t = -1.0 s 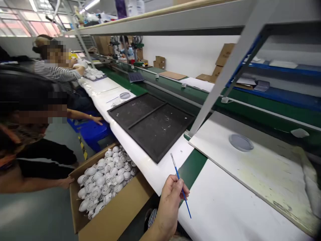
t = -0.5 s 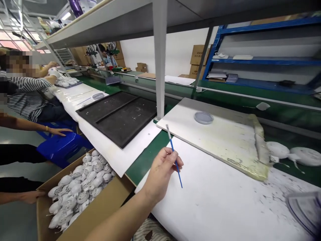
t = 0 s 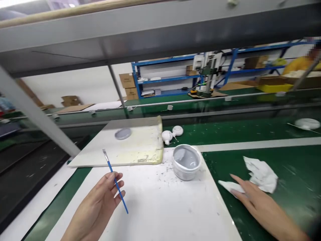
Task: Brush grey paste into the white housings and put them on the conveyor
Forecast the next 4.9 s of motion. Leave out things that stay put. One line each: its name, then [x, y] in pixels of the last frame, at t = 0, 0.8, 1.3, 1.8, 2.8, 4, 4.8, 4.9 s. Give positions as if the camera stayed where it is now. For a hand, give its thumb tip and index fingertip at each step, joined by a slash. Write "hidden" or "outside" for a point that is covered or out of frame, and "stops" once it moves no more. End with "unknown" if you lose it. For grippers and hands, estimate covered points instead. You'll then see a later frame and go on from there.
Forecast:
blue paintbrush: [115, 181] [146, 240] hidden hidden [214, 146] [206, 151] [202, 148] [201, 147]
twisted white tissue: [231, 187] [221, 183] stops
round white housing: [167, 137] [167, 137] [167, 137] [167, 137] [169, 139] [147, 147] [149, 156] [149, 157]
left hand: [115, 175]/[117, 174] [144, 212]/[147, 212] outside [132, 153]/[136, 153] [167, 141]/[174, 136] [146, 137]/[150, 138] [147, 142]/[153, 144] [148, 144]/[153, 145]
right hand: [235, 190]/[230, 178] outside unknown

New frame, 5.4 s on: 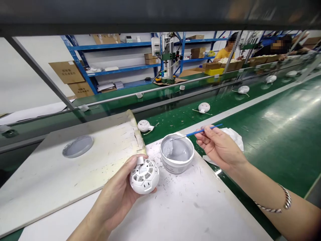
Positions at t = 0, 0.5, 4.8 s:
blue paintbrush: [197, 133] [193, 160] hidden
round white housing: [144, 176] [150, 184] outside
left hand: [136, 156]/[147, 157] [148, 164]/[156, 165] unknown
right hand: [203, 126]/[204, 130] [197, 157]/[196, 156] unknown

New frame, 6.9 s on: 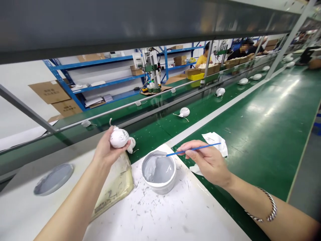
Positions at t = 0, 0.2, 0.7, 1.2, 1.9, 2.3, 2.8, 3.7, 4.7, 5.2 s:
blue paintbrush: [190, 151] [185, 156] [179, 156] [178, 148] [178, 147] [170, 142] [157, 163] [184, 157] [167, 209] [195, 186]
round white housing: [119, 138] [108, 156] [104, 165] [117, 174] [118, 186] [121, 184] [130, 192] [130, 202] [142, 216] [61, 176]
left hand: [116, 128]/[121, 128] [104, 152]/[108, 144] [104, 159]/[102, 153] [130, 180]/[120, 159] [109, 164]/[120, 167] [110, 163]/[122, 165] [117, 168]/[131, 172] [119, 172]/[139, 178] [145, 226]/[144, 183] [73, 180]/[67, 168]
right hand: [188, 149]/[181, 151] [184, 156]/[176, 157] [180, 153]/[176, 155] [183, 140]/[184, 145] [182, 142]/[183, 144] [176, 137]/[176, 138] [161, 157]/[162, 158] [182, 160]/[177, 162] [160, 240]/[148, 229] [187, 176]/[168, 178]

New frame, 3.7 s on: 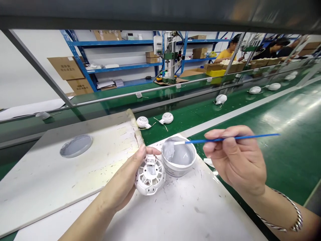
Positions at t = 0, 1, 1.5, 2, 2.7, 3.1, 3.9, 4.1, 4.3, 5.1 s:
blue paintbrush: [226, 139] [200, 184] [238, 167] [225, 139] [209, 141] [207, 140] [206, 141] [202, 140] [202, 138] [196, 134]
round white housing: [150, 175] [169, 187] [86, 142] hidden hidden hidden hidden hidden hidden hidden
round white housing: [168, 118] [168, 118] [168, 118] [168, 118] [166, 129] [173, 124] [159, 121] [159, 129] [162, 129] [174, 132]
left hand: [148, 145]/[162, 156] [180, 192]/[171, 160] [99, 147]/[93, 136] unknown
right hand: [220, 143]/[219, 142] [194, 206]/[182, 196] [221, 159]/[212, 154] [214, 137]/[206, 126] [203, 142]/[195, 139] [202, 140]/[194, 138] [200, 141]/[193, 139] [198, 141]/[191, 141] [199, 137]/[194, 138] [202, 126]/[201, 131]

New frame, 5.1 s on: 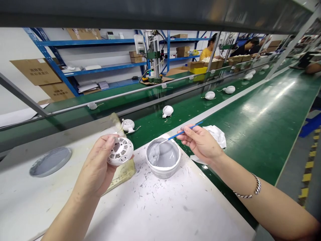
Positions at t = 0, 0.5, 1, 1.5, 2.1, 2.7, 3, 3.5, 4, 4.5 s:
blue paintbrush: [178, 135] [178, 133] [177, 147] [186, 147] [172, 181] [189, 168] [199, 139] [188, 139] [184, 140] [181, 131]
round white housing: [128, 125] [128, 125] [128, 125] [128, 125] [128, 125] [128, 125] [128, 125] [135, 132] [122, 122] [105, 139]
round white housing: [120, 151] hidden hidden hidden [150, 183] hidden hidden hidden hidden hidden
left hand: [115, 136]/[120, 138] [119, 141]/[127, 142] [132, 149]/[138, 148] [137, 163]/[137, 148] [149, 186]/[145, 162] unknown
right hand: [183, 126]/[183, 130] [186, 125]/[187, 129] [180, 144]/[180, 144] [189, 144]/[189, 143] [176, 193]/[158, 194] [182, 170]/[171, 174] [189, 139]/[181, 133] [182, 140]/[175, 140] [178, 142]/[174, 144] [184, 122]/[185, 129]

